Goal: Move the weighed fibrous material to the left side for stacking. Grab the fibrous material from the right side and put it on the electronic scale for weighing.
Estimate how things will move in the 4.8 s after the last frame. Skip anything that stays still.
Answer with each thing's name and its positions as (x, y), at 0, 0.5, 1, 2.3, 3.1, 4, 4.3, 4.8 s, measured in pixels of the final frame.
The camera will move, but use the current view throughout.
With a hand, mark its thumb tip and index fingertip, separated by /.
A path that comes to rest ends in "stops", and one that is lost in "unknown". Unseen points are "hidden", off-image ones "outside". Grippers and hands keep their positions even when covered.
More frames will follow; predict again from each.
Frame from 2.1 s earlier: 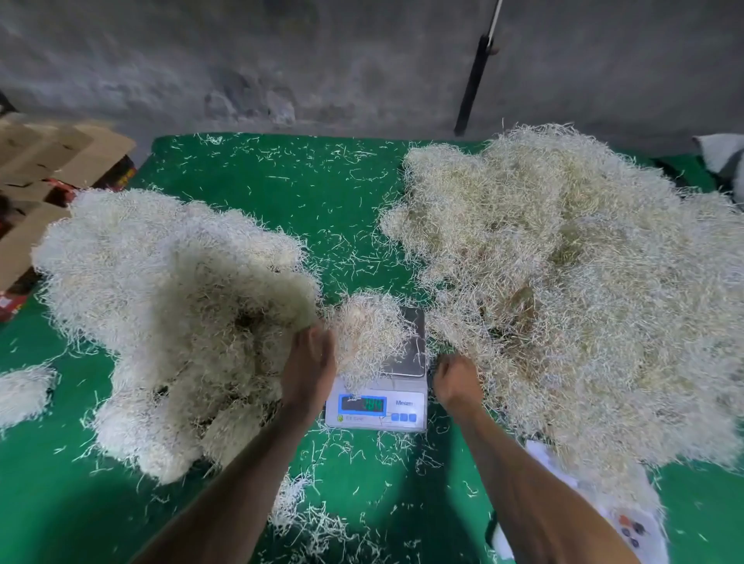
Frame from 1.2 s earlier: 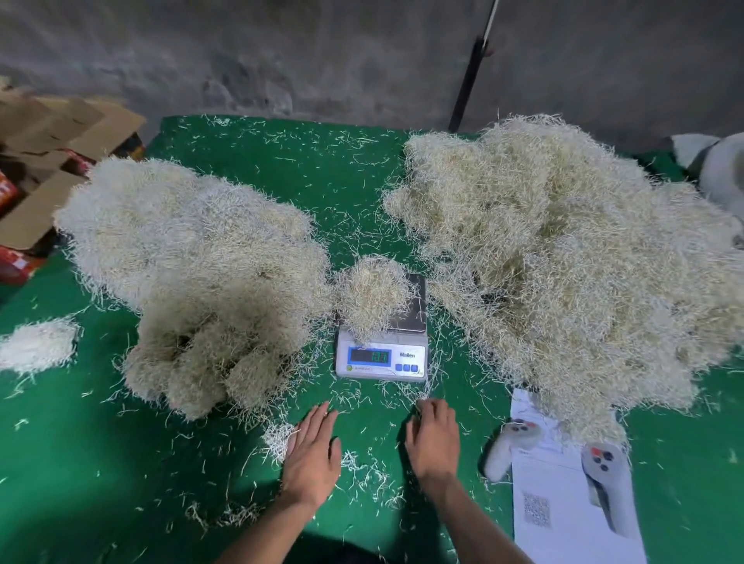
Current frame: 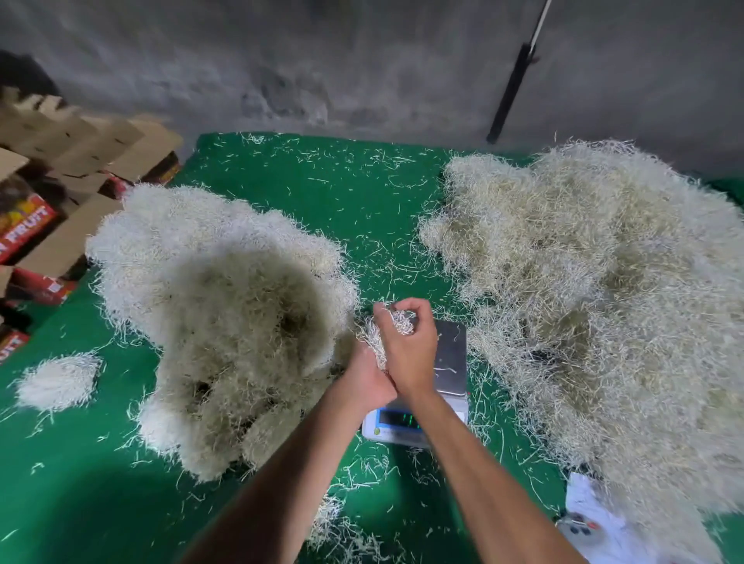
clump of pale shredded fibers: (385, 333) (339, 320) (279, 350) hidden hidden hidden hidden hidden
clump of pale shredded fibers: hidden hidden hidden hidden (530, 353) (516, 374) (501, 380) (505, 382)
right hand: (379, 307)/(389, 315) (319, 287)/(324, 300) (266, 343)/(248, 334) (426, 349)/(433, 337) (541, 355)/(537, 346) (519, 352)/(506, 366) (552, 348)/(551, 355) (547, 350)/(517, 359)

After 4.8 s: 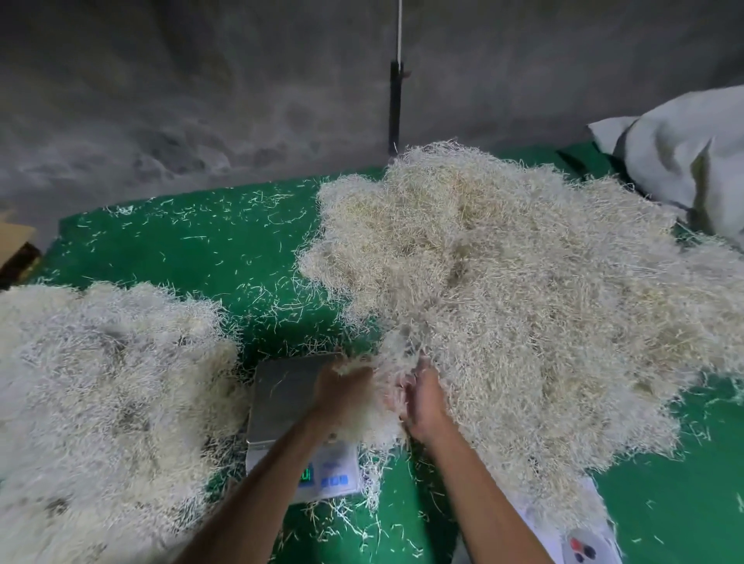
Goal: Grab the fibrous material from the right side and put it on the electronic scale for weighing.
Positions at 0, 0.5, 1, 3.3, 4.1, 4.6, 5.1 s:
clump of pale shredded fibers: (377, 405) (383, 396) (373, 402) (354, 343) hidden hidden (177, 435)
left hand: (368, 373)/(359, 372) (376, 359)/(384, 365) (360, 367)/(363, 375) (381, 299)/(365, 304) unknown
right hand: (407, 361)/(386, 376) (357, 380)/(362, 418) (403, 328)/(402, 333) (398, 306)/(390, 318) (389, 316)/(407, 313) (271, 373)/(269, 382) (384, 330)/(378, 338)

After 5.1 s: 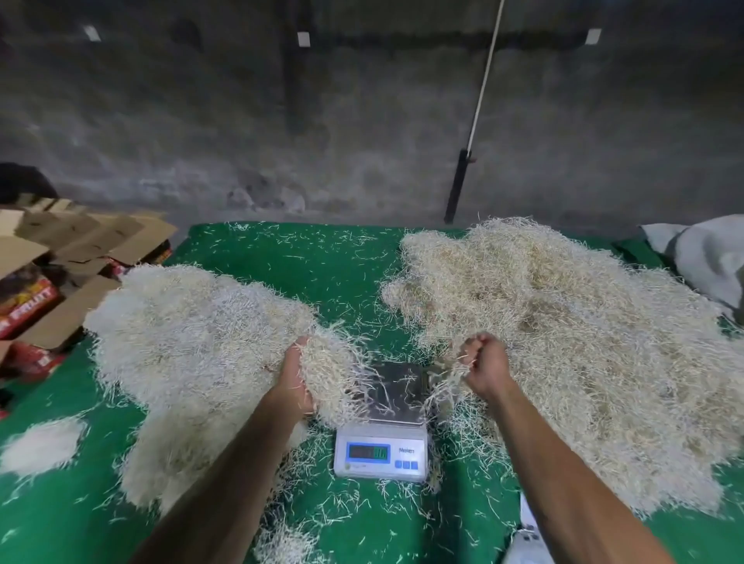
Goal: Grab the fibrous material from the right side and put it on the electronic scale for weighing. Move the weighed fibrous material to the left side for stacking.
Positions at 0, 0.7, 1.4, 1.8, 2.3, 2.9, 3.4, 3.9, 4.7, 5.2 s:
clump of pale shredded fibers: (335, 374) (375, 370) (381, 365) (374, 362) (369, 370) (375, 385) (375, 385) (375, 385) (391, 386) (383, 379)
left hand: (315, 370)/(308, 341) (358, 341)/(352, 351) (372, 372)/(359, 345) (360, 360)/(358, 357) (345, 386)/(344, 373) (348, 423)/(318, 401) (332, 541)/(322, 496) (342, 462)/(335, 439) (403, 365)/(405, 355) (377, 354)/(376, 344)
right hand: (477, 341)/(476, 343) (417, 350)/(425, 375) (399, 343)/(405, 331) (387, 354)/(390, 370) (387, 400)/(377, 360) (423, 427)/(440, 411) (397, 534)/(422, 499) (412, 442)/(418, 442) (420, 371)/(421, 369) (497, 354)/(498, 359)

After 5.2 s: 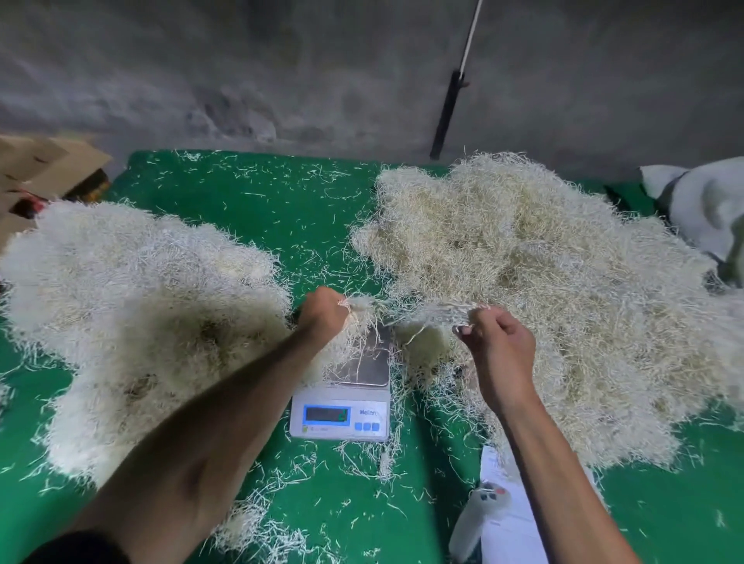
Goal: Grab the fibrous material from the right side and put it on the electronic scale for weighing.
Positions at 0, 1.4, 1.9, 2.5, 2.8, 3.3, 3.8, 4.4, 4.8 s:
clump of pale shredded fibers: (346, 337) (357, 352) (345, 350) (346, 350) (346, 350) (346, 350) (349, 354) (351, 345) (346, 331)
left hand: (337, 312)/(337, 300) (357, 322)/(365, 328) (343, 320)/(336, 303) (313, 365)/(302, 372) (296, 470)/(288, 460) (295, 463)/(298, 469) (338, 326)/(342, 317) (351, 318)/(345, 305) (341, 305)/(346, 285)
right hand: (470, 321)/(470, 327) (384, 307)/(382, 324) (465, 282)/(479, 273) (383, 415)/(386, 410) (357, 481)/(380, 448) (426, 363)/(427, 366) (360, 334)/(364, 334) (358, 306)/(358, 317) (359, 295)/(353, 298)

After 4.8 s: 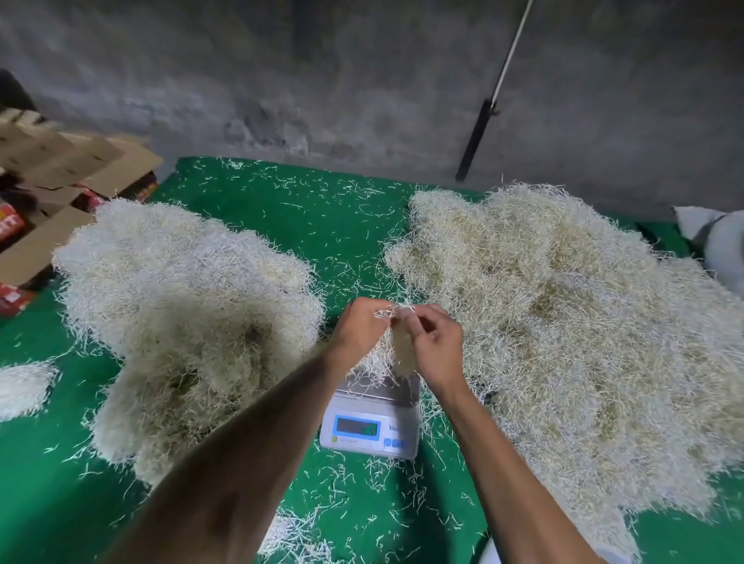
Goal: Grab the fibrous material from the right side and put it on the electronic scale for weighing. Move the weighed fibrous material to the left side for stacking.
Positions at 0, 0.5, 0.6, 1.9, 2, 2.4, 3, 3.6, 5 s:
clump of pale shredded fibers: (384, 347) (358, 359) (364, 357) (383, 350) (383, 350) (383, 350) (383, 350) (368, 353) (373, 348)
left hand: (382, 321)/(387, 302) (357, 337)/(357, 321) (364, 334)/(359, 315) (325, 377)/(331, 403) (318, 430)/(316, 454) (312, 499)/(305, 502) (329, 454)/(326, 461) (383, 336)/(374, 339) (396, 300)/(378, 305)
right hand: (407, 314)/(399, 316) (478, 283)/(468, 289) (478, 300)/(472, 311) (452, 422)/(446, 419) (428, 461)/(437, 441) (415, 509)/(429, 478) (412, 445)/(412, 448) (375, 339)/(380, 329) (380, 321)/(389, 318)

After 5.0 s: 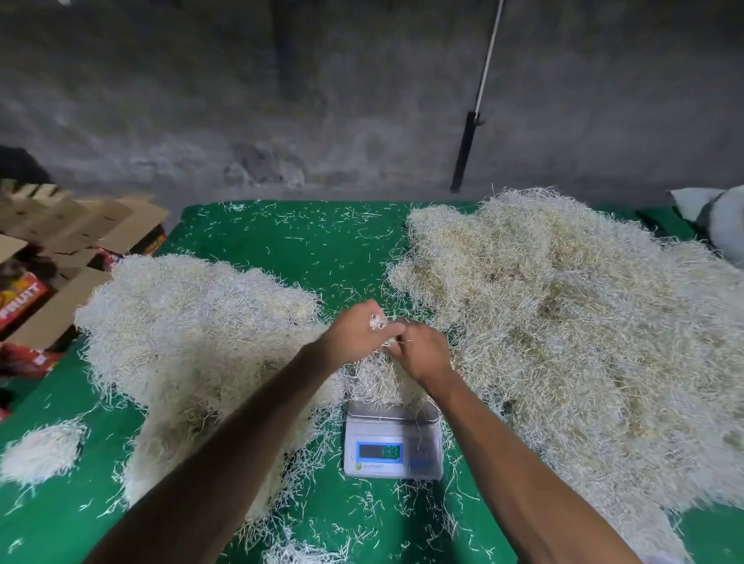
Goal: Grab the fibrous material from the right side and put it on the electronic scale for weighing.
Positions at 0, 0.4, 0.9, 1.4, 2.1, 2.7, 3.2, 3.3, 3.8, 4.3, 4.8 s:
left hand: (400, 321)/(384, 327) (380, 339)/(367, 351) (333, 312)/(332, 312) (335, 295)/(341, 297) (403, 296)/(404, 301) (374, 372)/(380, 376) (347, 558)/outside outside (364, 471)/(367, 471) (388, 357)/(388, 330) (395, 339)/(389, 319)
right hand: (388, 342)/(397, 338) (385, 341)/(387, 347) (399, 352)/(407, 351) (388, 321)/(409, 287) (461, 336)/(463, 346) (461, 400)/(458, 418) (416, 536)/(415, 510) (413, 547)/(412, 516) (393, 445)/(389, 448) (393, 346)/(405, 341) (396, 322)/(395, 334)

